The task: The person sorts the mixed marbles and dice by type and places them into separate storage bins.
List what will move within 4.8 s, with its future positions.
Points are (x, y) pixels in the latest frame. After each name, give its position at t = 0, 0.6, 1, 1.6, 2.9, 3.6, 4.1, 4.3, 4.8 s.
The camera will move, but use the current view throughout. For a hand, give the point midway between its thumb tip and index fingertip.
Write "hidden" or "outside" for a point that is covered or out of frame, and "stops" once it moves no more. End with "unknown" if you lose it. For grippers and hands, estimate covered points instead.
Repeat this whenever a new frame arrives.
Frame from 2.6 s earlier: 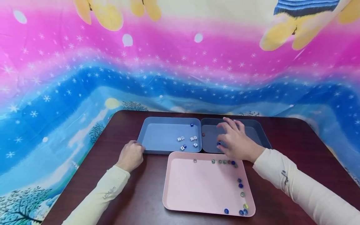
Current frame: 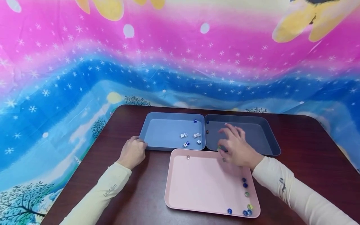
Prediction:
green marble: (219, 148) (210, 130) (209, 128) (207, 125) stops
green marble: (224, 159) (224, 159) (224, 159) (224, 159) (220, 147) (207, 133) stops
right hand: (221, 152) (213, 128) (221, 134) (231, 161) (223, 150) (219, 134) (231, 153) (235, 162) (229, 166)

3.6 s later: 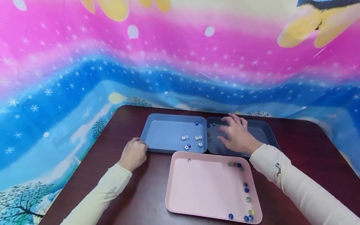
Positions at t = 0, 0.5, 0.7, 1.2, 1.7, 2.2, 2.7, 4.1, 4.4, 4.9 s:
green marble: (231, 164) (231, 164) (231, 164) (227, 164) (219, 162) (215, 157) hidden (228, 126) stops
right hand: (221, 137) (234, 157) (237, 166) (231, 169) (224, 166) (218, 163) (220, 160) (239, 157) (239, 167) (239, 167)

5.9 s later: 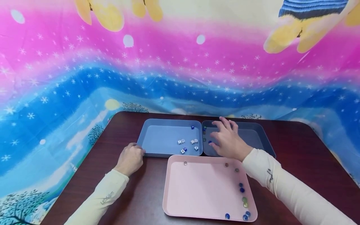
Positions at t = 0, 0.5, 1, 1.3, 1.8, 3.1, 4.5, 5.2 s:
brown marble: (226, 164) (226, 164) (226, 164) (226, 164) (226, 164) (219, 136) hidden hidden
blue marble: (210, 142) (237, 150) (266, 158) stops
right hand: (214, 142) (226, 150) (229, 168) (228, 167) (227, 167) (222, 136) (241, 182) (237, 178)

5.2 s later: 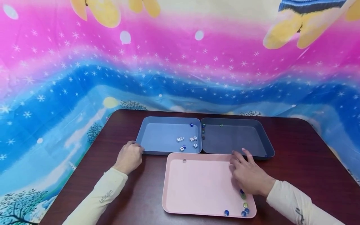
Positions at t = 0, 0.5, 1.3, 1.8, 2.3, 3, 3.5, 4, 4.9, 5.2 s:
gray-green marble: (235, 167) (235, 167) (235, 167) (235, 167) (235, 167) (235, 166) (233, 162) (223, 143) hidden hidden
dark blue marble: (236, 179) (230, 157) (213, 150) (204, 145) (204, 145) (204, 145) (204, 145) (204, 145) hidden hidden
right hand: (236, 175) (232, 160) (214, 133) (224, 140) (235, 160) (236, 169) (235, 164) (225, 147) (217, 141) (223, 151)

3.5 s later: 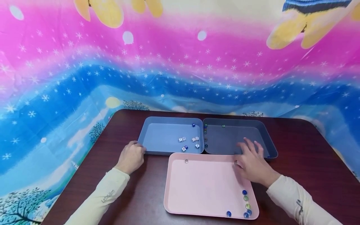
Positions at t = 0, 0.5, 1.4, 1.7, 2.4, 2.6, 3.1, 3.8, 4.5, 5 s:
gray-green marble: (236, 162) (225, 144) hidden hidden hidden hidden hidden hidden hidden hidden
blue marble: (244, 193) (244, 193) (244, 193) (244, 193) (244, 193) (244, 193) (244, 190) (235, 165) (213, 141) (207, 150)
right hand: (238, 165) (228, 147) (220, 141) (225, 151) (244, 189) (248, 194) (246, 195) (237, 168) (217, 139) (219, 143)

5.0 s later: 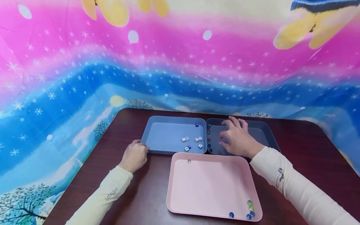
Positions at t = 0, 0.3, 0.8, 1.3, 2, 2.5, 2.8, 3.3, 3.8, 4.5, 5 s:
clear marble: (189, 161) (189, 161) (189, 161) (191, 162) (219, 150) (232, 148) (243, 147) (271, 144) (271, 144) (271, 144) hidden
green marble: (250, 203) (250, 203) (250, 203) (250, 203) (250, 203) (250, 203) (250, 203) (250, 203) (245, 188) (238, 167) (219, 138)
right hand: (223, 144) (212, 153) (190, 161) (192, 161) (220, 151) (219, 142) (225, 145) (246, 185) (252, 205) (239, 171) (220, 141)

